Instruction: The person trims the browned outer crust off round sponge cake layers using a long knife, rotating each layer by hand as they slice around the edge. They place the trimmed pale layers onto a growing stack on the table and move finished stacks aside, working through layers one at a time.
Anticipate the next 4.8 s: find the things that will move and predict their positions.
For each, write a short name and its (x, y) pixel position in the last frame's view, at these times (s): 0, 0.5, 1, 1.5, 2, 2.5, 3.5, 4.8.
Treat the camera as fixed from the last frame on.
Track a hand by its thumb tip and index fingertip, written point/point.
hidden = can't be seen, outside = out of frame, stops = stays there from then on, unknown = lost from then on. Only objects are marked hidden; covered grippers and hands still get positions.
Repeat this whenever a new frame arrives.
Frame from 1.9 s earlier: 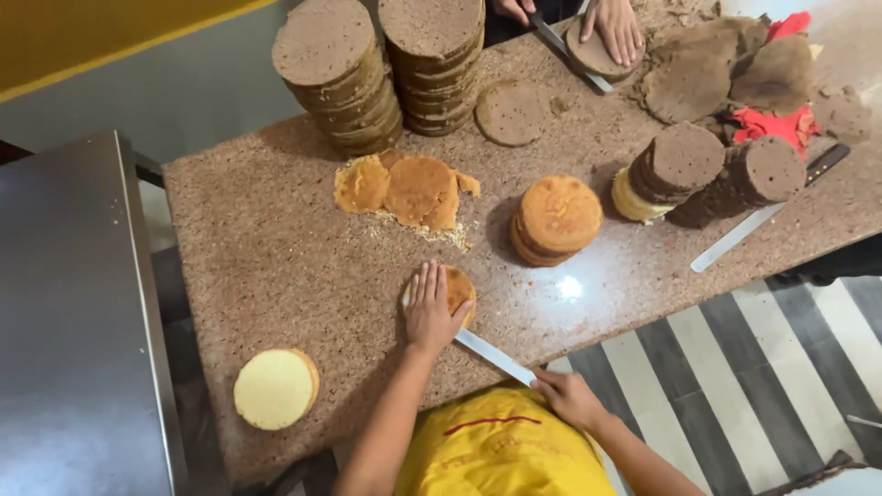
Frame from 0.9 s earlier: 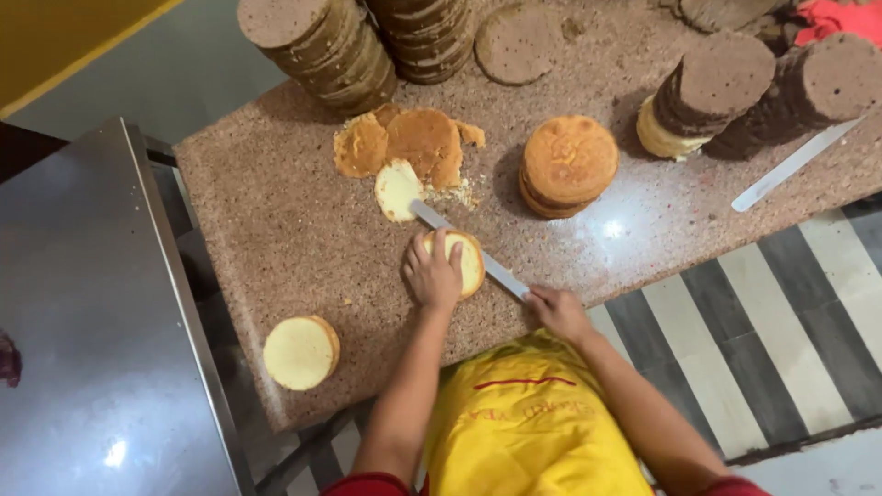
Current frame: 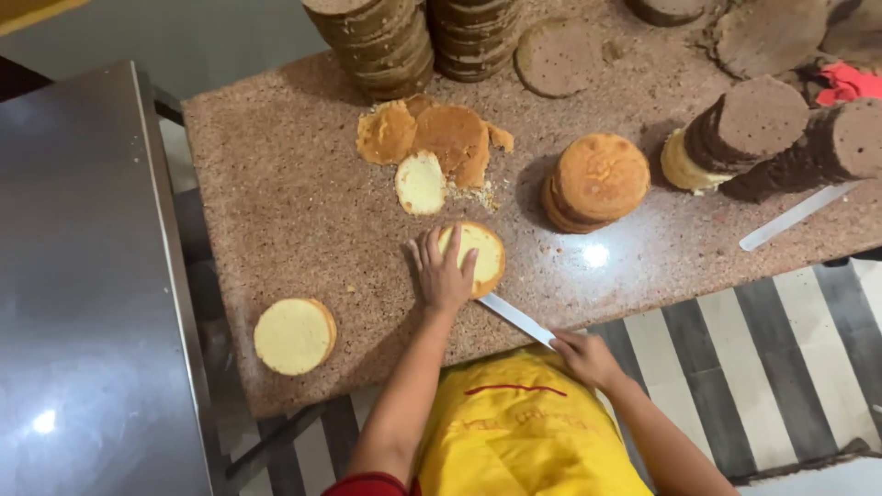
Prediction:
long serrated knife: (517, 318) (498, 312) (522, 277) (510, 284) (520, 318) (522, 297) (548, 296) (467, 258)
round vanilla sponge cake: (469, 259) (467, 263) (469, 262) (472, 255) (479, 260) (480, 254) (479, 252) (273, 330)
brown-rimmed pale cake slice: hidden (422, 244) (370, 217) (370, 217) (370, 217) (369, 211) hidden hidden
left hand: (475, 247)/(455, 220) (412, 236)/(397, 223) (498, 248)/(480, 230) (473, 247)/(449, 231) (485, 248)/(473, 227) (363, 218)/(322, 205) (464, 250)/(440, 238) (461, 234)/(439, 211)
right hand: (544, 334)/(543, 324) (550, 331)/(544, 319) (564, 321)/(561, 316) (526, 295)/(523, 300) (552, 338)/(550, 329) (580, 346)/(577, 337) (590, 349)/(574, 343) (510, 288)/(502, 270)

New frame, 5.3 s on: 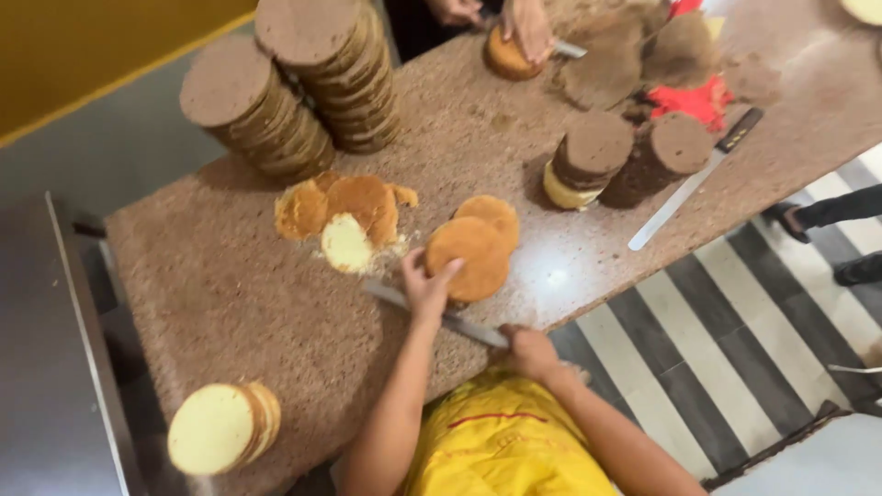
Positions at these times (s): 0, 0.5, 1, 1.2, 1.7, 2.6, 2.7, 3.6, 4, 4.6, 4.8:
long serrated knife: (455, 324) (459, 313) (478, 362) (442, 350) (417, 364) (462, 329) (480, 368) (464, 367) (448, 378) (463, 323) (489, 353)
round vanilla sponge cake: (466, 259) (406, 330) (403, 328) (400, 323) (400, 326) (409, 318) (405, 331) (396, 314) (405, 322) (412, 315) (411, 315)
brown-rimmed pale cake slice: hidden hidden hidden hidden hidden hidden hidden hidden (384, 311) (323, 287) (323, 287)
left hand: (456, 265)/(422, 249) (426, 324)/(397, 291) (432, 324)/(395, 290) (434, 324)/(391, 290) (416, 318)/(403, 295) (429, 306)/(416, 291) (426, 305)/(415, 292) (410, 307)/(372, 288) (362, 309)/(343, 290) (431, 289)/(410, 275) (425, 287)/(404, 274)
right hand: (492, 354)/(495, 337) (517, 352)/(516, 340) (509, 383)/(506, 370) (470, 367)/(469, 360) (450, 374)/(447, 368) (499, 363)/(497, 360) (515, 389)/(513, 379) (493, 385)/(492, 377) (492, 385)/(490, 373) (506, 351)/(503, 343) (526, 373)/(523, 364)

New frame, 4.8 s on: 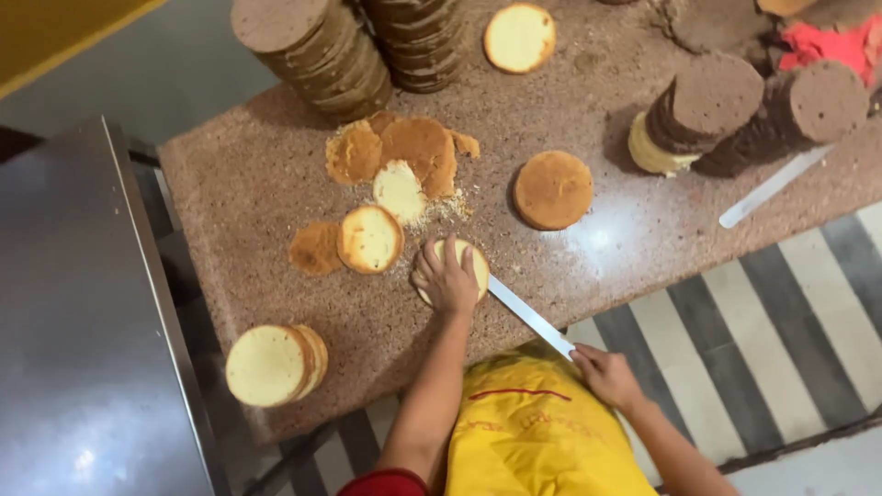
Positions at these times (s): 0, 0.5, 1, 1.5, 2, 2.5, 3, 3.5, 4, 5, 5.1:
long serrated knife: (529, 318) (525, 316) (484, 319) (526, 299) (539, 296) (548, 314) (529, 302) (577, 301) (628, 326) (533, 306) (522, 301)
round vanilla sponge cake: (452, 273) (457, 272) (448, 268) (449, 264) (450, 266) (447, 290) (269, 356) (260, 367) stops
round vanilla sponge cake: (554, 190) (554, 190) (554, 190) (554, 190) (554, 190) (554, 190) (554, 190) (554, 190) (521, 209) (471, 260) (468, 255)
left hand: (468, 245)/(448, 230) (471, 264)/(458, 241) (461, 260)/(447, 241) (344, 234)/(329, 220) (466, 274)/(436, 251) (439, 291)/(419, 274) (256, 362)/(226, 359) (396, 248)/(374, 236) (523, 217)/(498, 194) (500, 260)/(467, 223) (501, 259)/(465, 221)
right hand: (567, 342)/(564, 333) (556, 335)/(553, 325) (519, 341)/(518, 335) (578, 353)/(577, 349) (580, 363)/(575, 352) (578, 353)/(568, 347) (582, 354)/(576, 341) (626, 376)/(624, 358) (644, 404)/(659, 387) (563, 330)/(561, 316) (545, 325)/(544, 313)

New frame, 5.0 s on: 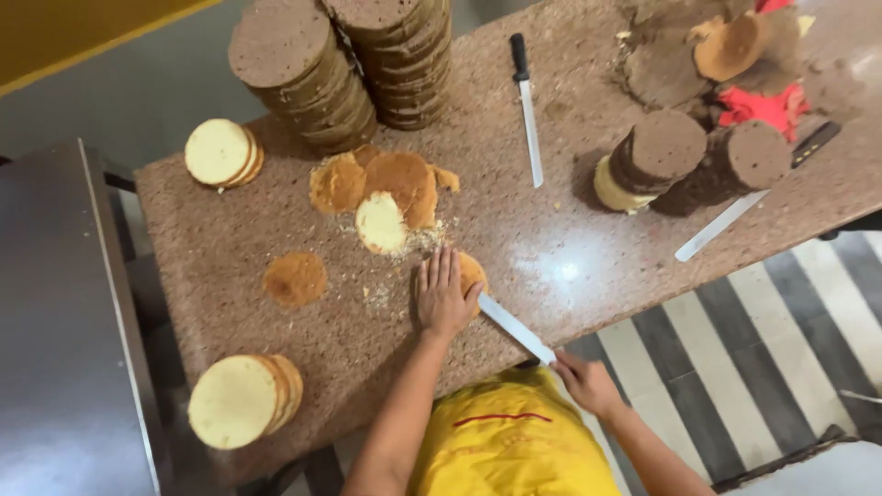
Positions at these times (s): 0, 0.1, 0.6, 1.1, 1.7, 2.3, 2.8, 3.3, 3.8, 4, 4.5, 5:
long serrated knife: (515, 328) (505, 323) (415, 321) (518, 301) (518, 302) (504, 322) (413, 325) (520, 284) (520, 323) (495, 297) (501, 332) (480, 340)
left hand: (484, 282)/(453, 246) (485, 281)/(450, 245) (483, 280)/(454, 246) (423, 252)/(416, 230) (484, 257)/(466, 240) (470, 276)/(458, 251) (463, 268)/(420, 238) (482, 272)/(470, 238) (476, 255)/(453, 241) (475, 257)/(447, 237) (474, 272)/(460, 250) (365, 246)/(341, 230)
right hand: (544, 351)/(542, 338) (527, 347)/(525, 335) (484, 348)/(477, 336) (559, 343)/(561, 330) (549, 341)/(547, 329) (523, 342)/(519, 332) (488, 348)/(483, 339) (570, 335)/(570, 329) (546, 345)/(546, 337) (508, 305)/(507, 299) (531, 359)/(531, 350) (532, 375)/(534, 367)

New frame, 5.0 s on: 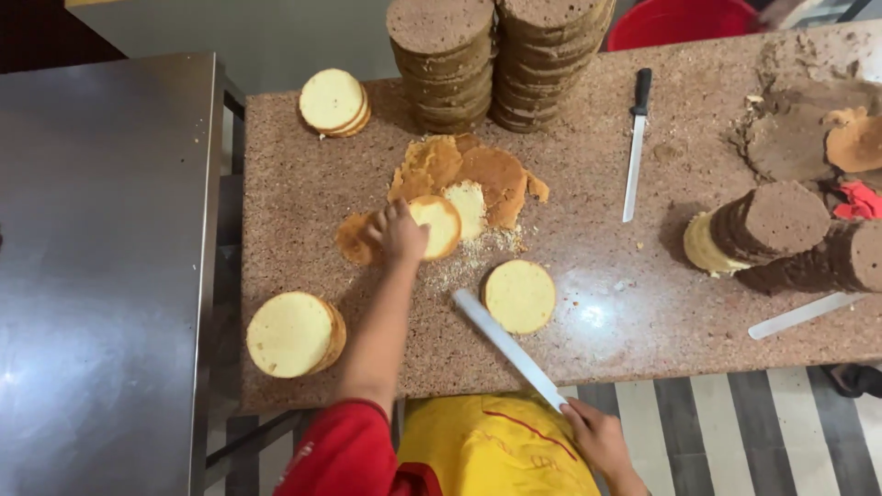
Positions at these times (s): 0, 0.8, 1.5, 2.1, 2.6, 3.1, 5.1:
long serrated knife: (517, 358) (596, 356) (577, 347) (297, 276) (427, 211) (561, 239) outside
round vanilla sponge cake: (520, 296) (515, 294) (518, 306) (293, 341) (297, 341) (295, 335) hidden
thin round brown crust: (356, 240) (356, 240) (356, 240) (356, 240) (438, 208) (527, 173) (473, 104)
pile of brown crust scraps: (466, 175) (466, 175) (466, 175) (466, 175) (491, 194) (605, 206) (578, 178)
left hand: (435, 235)/(416, 212) (524, 314)/(505, 284) (513, 295)/(486, 275) (279, 322)/(277, 305) (286, 330)/(276, 313) (283, 294)/(272, 266) unknown
right hand: (562, 409)/(565, 401) (613, 421)/(607, 406) (613, 402)/(602, 395) (399, 327)/(394, 310) (463, 280)/(469, 272) (575, 287)/(583, 287) (509, 151)/(511, 161)

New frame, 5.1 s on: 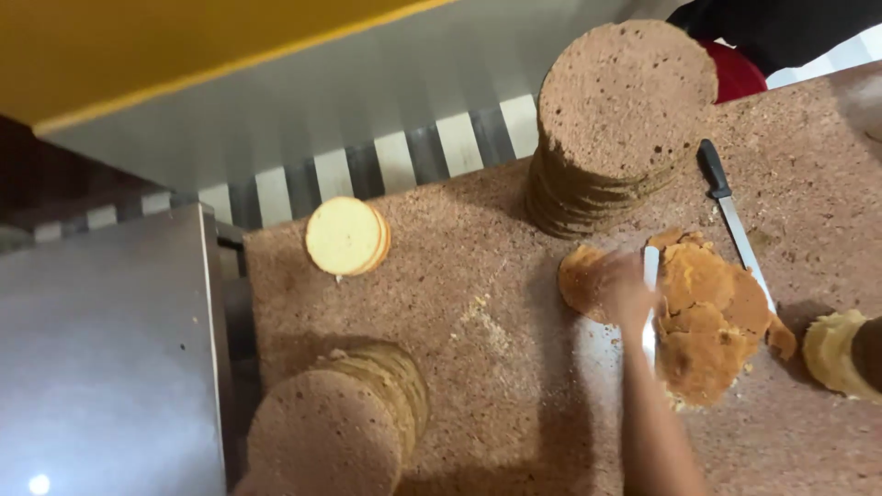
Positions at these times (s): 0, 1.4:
stack of wide chocolate cake layers: (620, 127) (336, 270)
right hand: (605, 258)/(601, 259) (426, 224)/(423, 220)

